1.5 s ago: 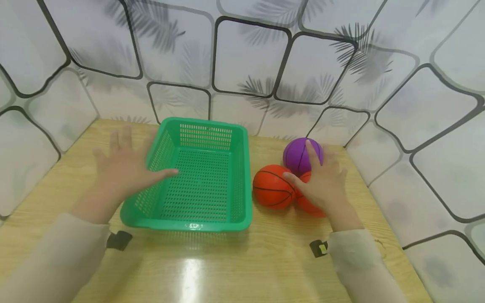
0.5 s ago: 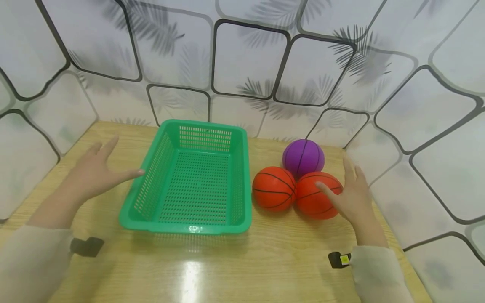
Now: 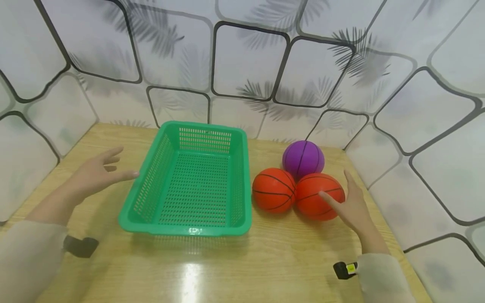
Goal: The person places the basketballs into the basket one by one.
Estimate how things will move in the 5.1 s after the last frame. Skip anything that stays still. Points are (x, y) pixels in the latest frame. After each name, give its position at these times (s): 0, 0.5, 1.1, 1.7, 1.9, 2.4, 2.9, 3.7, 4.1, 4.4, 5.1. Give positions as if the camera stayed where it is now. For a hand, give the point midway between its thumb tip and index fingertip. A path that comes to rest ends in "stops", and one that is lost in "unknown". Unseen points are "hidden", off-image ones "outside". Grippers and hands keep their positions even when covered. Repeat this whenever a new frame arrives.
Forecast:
orange basketball: (320, 197) (320, 197) (320, 197) (320, 197) (323, 195) (338, 173) (314, 146) (248, 130) (221, 130) (207, 129) (189, 136)
left hand: (130, 158) (134, 167) (140, 173) stops
right hand: (334, 180) (332, 182) (328, 189) (327, 190) (332, 189) (348, 169) (327, 145) (260, 126) (231, 124) (215, 122) (194, 129)

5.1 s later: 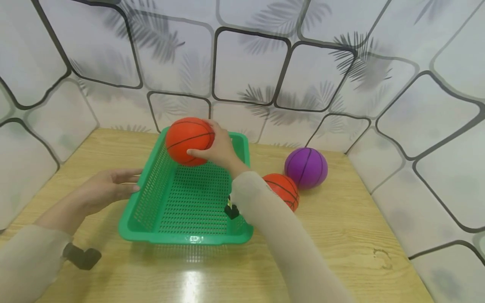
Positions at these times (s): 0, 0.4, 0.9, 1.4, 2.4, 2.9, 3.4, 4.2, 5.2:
orange basketball: (190, 141) (187, 150) (188, 154) stops
right hand: (195, 135) (192, 141) (192, 145) (192, 146) (201, 131) (218, 136) (250, 137) (297, 141) (311, 164)

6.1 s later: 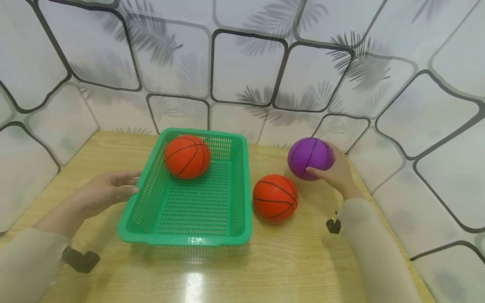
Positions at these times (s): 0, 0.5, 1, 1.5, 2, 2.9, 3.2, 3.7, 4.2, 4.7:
purple basketball: (310, 159) (306, 142) (284, 137) (259, 137) (227, 147) (186, 182) (178, 194) (174, 205) stops
right hand: (315, 154) (312, 139) (291, 133) (267, 134) (236, 143) (191, 177) (183, 188) (177, 199) (175, 202) (184, 187)

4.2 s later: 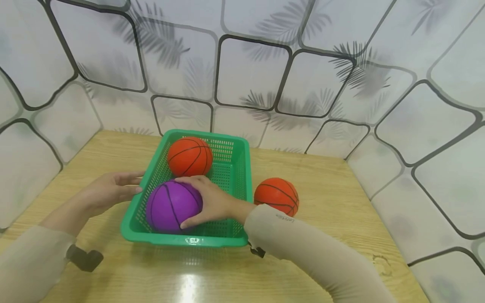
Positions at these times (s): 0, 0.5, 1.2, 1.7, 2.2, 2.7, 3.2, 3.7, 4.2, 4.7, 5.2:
orange basketball: (277, 196) (277, 196) (277, 196) (277, 196) (277, 196) (277, 196) (277, 196) (281, 201) (283, 203) (291, 189) (292, 170)
right hand: (177, 202) (187, 187) (223, 156) (258, 149) (277, 156) (284, 170) (285, 187) (285, 193) (286, 194) (294, 181) (295, 163)

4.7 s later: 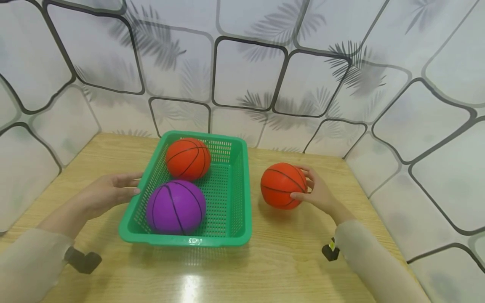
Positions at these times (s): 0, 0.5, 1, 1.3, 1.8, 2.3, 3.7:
orange basketball: (283, 186) (283, 167) (265, 158) (250, 157) (229, 165) (222, 168) (218, 179)
right hand: (292, 180) (293, 162) (275, 152) (260, 152) (238, 158) (227, 163) (226, 175)

